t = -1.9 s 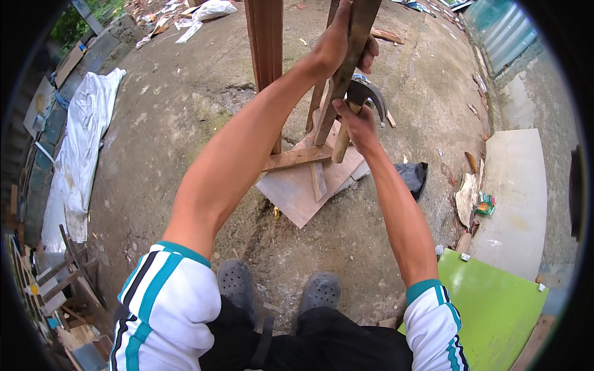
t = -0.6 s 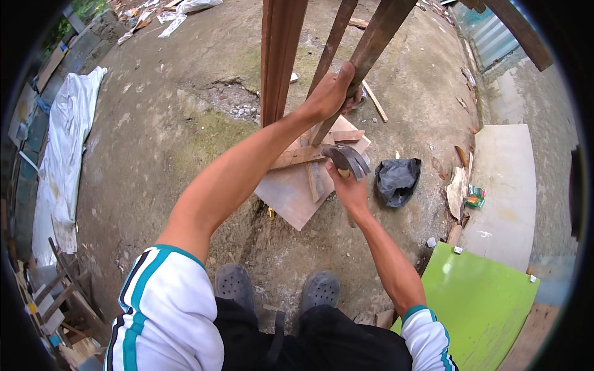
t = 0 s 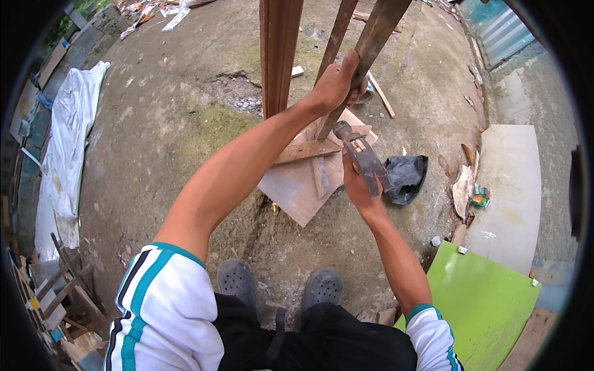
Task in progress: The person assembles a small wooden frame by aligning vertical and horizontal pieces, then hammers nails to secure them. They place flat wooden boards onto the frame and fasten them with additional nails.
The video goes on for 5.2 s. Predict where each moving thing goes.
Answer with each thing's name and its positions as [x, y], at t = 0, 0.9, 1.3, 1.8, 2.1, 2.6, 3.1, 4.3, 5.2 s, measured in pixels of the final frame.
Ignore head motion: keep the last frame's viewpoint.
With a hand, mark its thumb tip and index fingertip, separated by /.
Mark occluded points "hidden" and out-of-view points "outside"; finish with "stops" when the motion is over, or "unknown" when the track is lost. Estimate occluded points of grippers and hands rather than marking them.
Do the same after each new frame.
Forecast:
claw hammer with wooden handle: [361, 160] [342, 138] [343, 132] [354, 136] [340, 129] [354, 140] [362, 155] [342, 139] [345, 142]
wooden frame: [362, 61] [370, 62] [366, 60] [374, 62] [370, 61] [372, 60] [371, 60] [371, 58] [373, 55]
left hand: [352, 47]/[358, 94] [360, 51]/[364, 96] [354, 50]/[359, 94] [359, 52]/[364, 97] [358, 50]/[363, 95] [360, 52]/[364, 96] stops

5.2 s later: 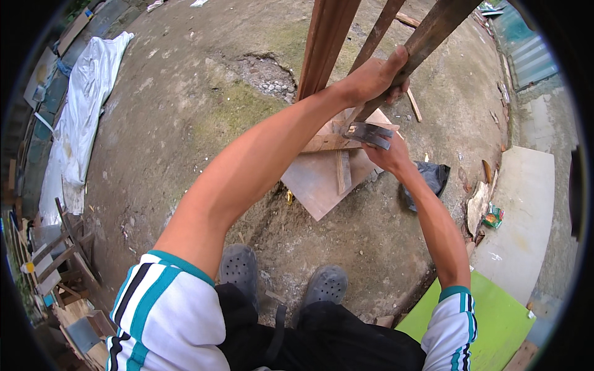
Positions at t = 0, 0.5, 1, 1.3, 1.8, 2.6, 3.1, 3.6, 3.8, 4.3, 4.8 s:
claw hammer with wooden handle: [369, 138] [367, 148] [363, 154] [362, 157] [367, 163] [376, 142] [377, 144] [389, 146] [382, 157] [371, 160] [368, 155]
right hand: [364, 142]/[362, 132] [355, 149]/[357, 135] [349, 156]/[355, 164] [348, 158]/[353, 166] [359, 164]/[361, 152] [371, 149]/[376, 143] [371, 157]/[382, 159] [379, 151]/[389, 151] [377, 164]/[379, 156] [361, 162]/[378, 159] [361, 166]/[383, 144]

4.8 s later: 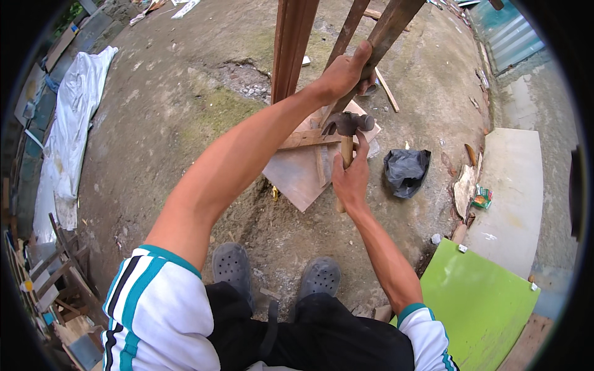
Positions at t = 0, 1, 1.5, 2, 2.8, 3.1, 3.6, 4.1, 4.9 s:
claw hammer with wooden handle: [346, 144] [337, 160] [336, 165] [358, 153] [346, 153] [366, 145] [351, 146] [350, 134] [351, 136]
wooden frame: [378, 48] [370, 55] [375, 55] [396, 60] [387, 47] stops
left hand: [365, 40]/[368, 84] [382, 69]/[366, 80] [385, 72]/[370, 80] [402, 86]/[379, 91] [379, 52]/[374, 89] stops
right hand: [340, 155]/[360, 132] [328, 171]/[345, 155] [329, 176]/[343, 160] [344, 156]/[356, 148] [342, 151]/[343, 157] [347, 144]/[359, 138] [339, 151]/[349, 147] [345, 146]/[358, 141] [338, 147]/[350, 138]

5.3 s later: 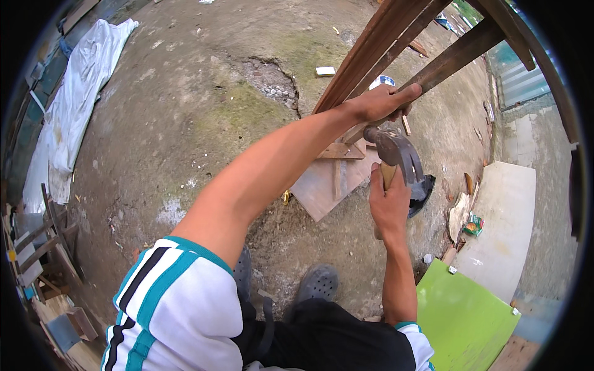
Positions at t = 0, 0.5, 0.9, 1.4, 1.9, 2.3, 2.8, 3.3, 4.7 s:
claw hammer with wooden handle: [388, 167] [379, 159] [370, 164] [371, 163] [373, 156] [369, 150] [373, 158] [361, 169] [365, 167]
wooden frame: [428, 78] [427, 77] [424, 75] [425, 77] [425, 77] [424, 76] [424, 78] [423, 78] [417, 70]
right hand: [372, 168]/[381, 164] [371, 162]/[377, 164] [372, 172]/[370, 152] [358, 165]/[363, 154] [360, 164]/[363, 148] [360, 163]/[367, 151] [359, 159]/[365, 168] [369, 156]/[356, 172] [349, 168]/[357, 173]

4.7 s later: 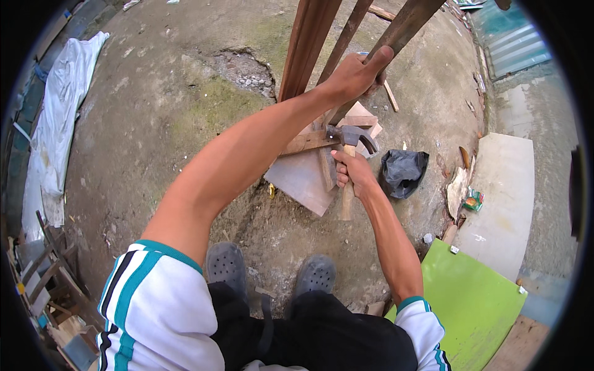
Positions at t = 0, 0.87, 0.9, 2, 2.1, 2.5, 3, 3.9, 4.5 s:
claw hammer with wooden handle: [349, 151] [355, 143] [354, 143] [354, 149] [359, 143] [354, 137] [368, 138] [351, 165] [361, 155]
wooden frame: [394, 41] [392, 41] [391, 41] [402, 48] [402, 50] [402, 53] [403, 53] [413, 55] [414, 57]
left hand: [388, 50]/[376, 85] [386, 51]/[375, 88] [385, 51]/[374, 87] [396, 62]/[377, 98] [395, 62]/[376, 97] [398, 68]/[378, 101] [398, 64]/[379, 99] [406, 66]/[387, 100] [406, 70]/[387, 102]
right hand: [332, 153]/[341, 158] [345, 154]/[353, 157] [346, 154]/[353, 156] [352, 153]/[356, 148] [354, 154]/[361, 147] [358, 148]/[361, 142] [359, 143]/[362, 128] [344, 170]/[351, 179] [346, 162]/[353, 171]

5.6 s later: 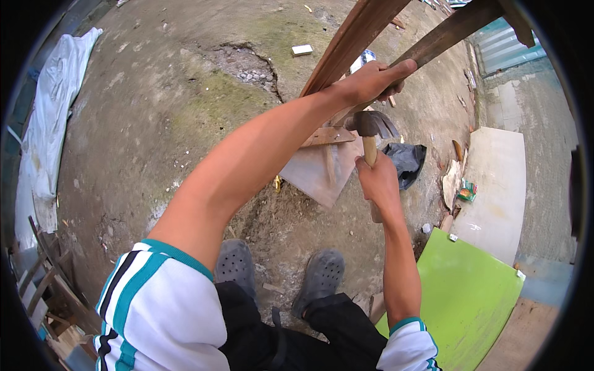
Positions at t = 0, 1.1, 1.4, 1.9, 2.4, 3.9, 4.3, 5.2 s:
claw hammer with wooden handle: [369, 146] [362, 154] [367, 149] [367, 146] [359, 149] [371, 150] [357, 158] [357, 163]
wooden frame: [420, 54] [428, 58] [429, 60] [422, 59] [423, 57] [427, 61] [428, 64] [421, 60]
right hand: [359, 161]/[364, 165] [358, 163]/[362, 163] [359, 163]/[366, 164] [357, 160]/[363, 161] [357, 163]/[365, 164] [357, 159]/[364, 158] [351, 166]/[358, 165] [351, 169]/[354, 178]

